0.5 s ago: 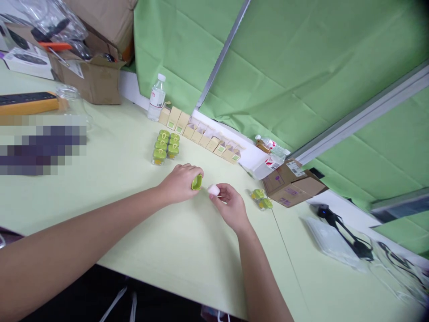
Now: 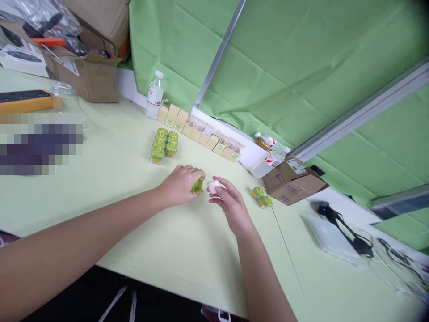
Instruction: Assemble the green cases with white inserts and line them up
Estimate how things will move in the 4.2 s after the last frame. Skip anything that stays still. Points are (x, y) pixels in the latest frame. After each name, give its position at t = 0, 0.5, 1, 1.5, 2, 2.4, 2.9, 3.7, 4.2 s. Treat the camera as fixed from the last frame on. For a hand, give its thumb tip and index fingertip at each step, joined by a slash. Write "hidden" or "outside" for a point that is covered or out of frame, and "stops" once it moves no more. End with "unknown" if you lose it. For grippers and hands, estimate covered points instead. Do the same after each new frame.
white insert: (214, 187) (209, 187) (203, 188) (201, 190) stops
left hand: (200, 189)/(202, 183) (201, 189)/(201, 183) (199, 190)/(198, 185) (196, 193)/(199, 189) (199, 195)/(201, 189) (199, 195)/(202, 190) (202, 196)/(206, 186) (208, 199)/(210, 188) (208, 200)/(210, 190)
right hand: (217, 188)/(215, 180) (209, 190)/(211, 182) (202, 192)/(203, 183) (199, 195)/(203, 185) (201, 197)/(199, 188) (199, 197)/(199, 189) (200, 196)/(210, 184) (208, 192)/(207, 186) (210, 189)/(207, 187)

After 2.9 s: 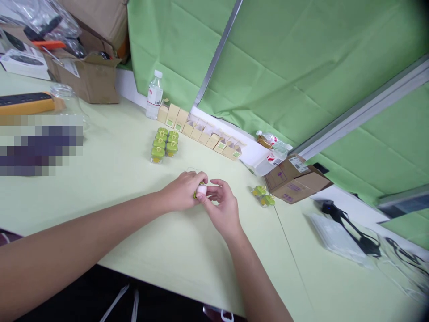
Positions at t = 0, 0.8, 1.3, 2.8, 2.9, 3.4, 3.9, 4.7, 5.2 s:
green plastic case: (197, 192) (199, 190) (199, 191) (200, 192) (200, 193) (200, 191) (205, 190) (221, 186) (208, 191)
white insert: (202, 190) (203, 189) (203, 191) (204, 192) (204, 193) (204, 190) (206, 188) (215, 187) hidden
left hand: (203, 195)/(206, 185) (208, 198)/(210, 187) (209, 199)/(211, 188) (213, 203)/(211, 191) (212, 203)/(211, 191) (213, 201)/(211, 188) (218, 207)/(220, 184) (197, 190)/(200, 178) (205, 201)/(210, 190)
right hand: (200, 195)/(210, 183) (208, 191)/(207, 185) (210, 188)/(208, 186) (211, 189)/(209, 187) (210, 189)/(209, 187) (212, 188)/(209, 188) (208, 190)/(201, 190) (229, 181)/(224, 183) (215, 188)/(211, 183)

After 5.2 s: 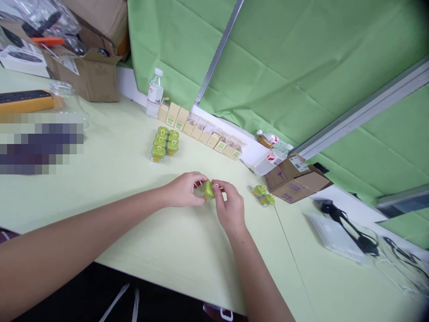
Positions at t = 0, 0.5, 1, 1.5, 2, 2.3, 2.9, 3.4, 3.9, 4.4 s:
green plastic case: (209, 190) (204, 191) (175, 158) (171, 153) stops
clear plastic cover: (200, 189) (197, 192) (186, 180) (177, 170) (169, 160) stops
green plastic case: (268, 199) (268, 199) (268, 199) (268, 199) (268, 199) (264, 200) (208, 185) stops
left hand: (206, 200)/(211, 189) (205, 200)/(211, 189) (176, 163)/(176, 158) (175, 159)/(179, 144) (199, 206)/(198, 211) (197, 197)/(198, 202) (202, 201)/(207, 184) (200, 186)/(214, 178) (199, 190)/(216, 181) (201, 192)/(216, 184)
right hand: (216, 187)/(212, 182) (211, 189)/(207, 186) (208, 191)/(206, 185) (209, 191)/(207, 186) (272, 195)/(273, 191) (267, 197)/(266, 198) (217, 183)/(215, 185) (219, 183)/(213, 183) (209, 187)/(207, 182) (207, 186)/(205, 180)

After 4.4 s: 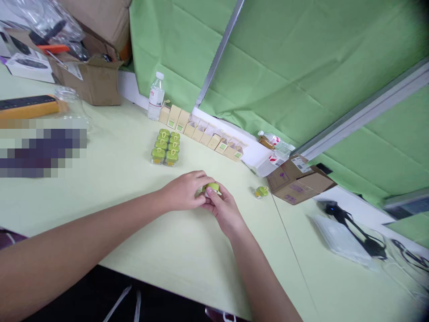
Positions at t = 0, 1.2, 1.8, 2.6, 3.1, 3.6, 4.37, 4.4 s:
green plastic case: (212, 188) (207, 184) (209, 179) (217, 185) (215, 182) (216, 184) (218, 187) (218, 187)
white insert: (208, 193) (217, 193) (214, 194) hidden hidden hidden hidden hidden
left hand: (203, 194)/(217, 186) (205, 190)/(210, 178) (209, 188)/(213, 173) (219, 196)/(222, 184) (219, 195)/(221, 185) (220, 197)/(221, 189) (213, 187)/(215, 184) (213, 188)/(214, 187)
right hand: (208, 188)/(207, 182) (210, 196)/(212, 184) (211, 198)/(211, 191) (215, 193)/(215, 194) (219, 193)/(217, 188) (220, 192)/(220, 188) (222, 188)/(223, 180) (220, 189)/(222, 179)

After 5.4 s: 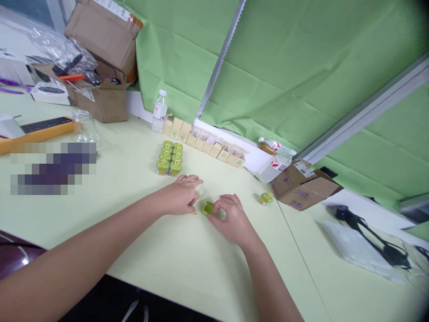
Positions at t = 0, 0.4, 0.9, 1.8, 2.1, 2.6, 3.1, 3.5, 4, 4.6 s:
small yellow clip: (194, 212) (193, 210) (193, 210) (195, 211) (216, 196) (218, 195) (229, 196) (213, 204) hidden hidden
left hand: (194, 211)/(188, 210) (193, 187)/(186, 189) (179, 199)/(178, 198) (192, 213)/(192, 212) (214, 200)/(214, 200) (222, 198)/(217, 198) (210, 223)/(220, 206) (205, 220)/(209, 213) (205, 216)/(213, 209) (205, 215)/(216, 207)
right hand: (210, 216)/(217, 217) (234, 193)/(231, 201) (230, 206)/(227, 212) (230, 200)/(229, 205) (222, 199)/(222, 200) (219, 203)/(221, 199) (231, 196)/(230, 194) (219, 210)/(214, 212) (217, 211)/(210, 214) (216, 210)/(206, 211)

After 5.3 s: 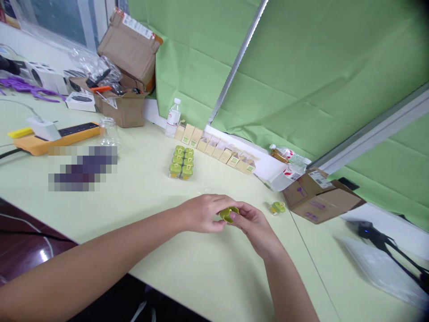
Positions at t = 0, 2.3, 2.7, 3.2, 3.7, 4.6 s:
green plastic case: (229, 215) (239, 211) (235, 210) (231, 211) (236, 209) (239, 209)
left hand: (222, 221)/(241, 210) (111, 159)/(86, 141) (217, 196)/(217, 186) (185, 173)/(186, 173) unknown
right hand: (231, 213)/(226, 207) (238, 209)/(239, 207) (234, 210)/(234, 208) (229, 209)/(230, 210) (235, 206)/(235, 206) (238, 206)/(238, 205)

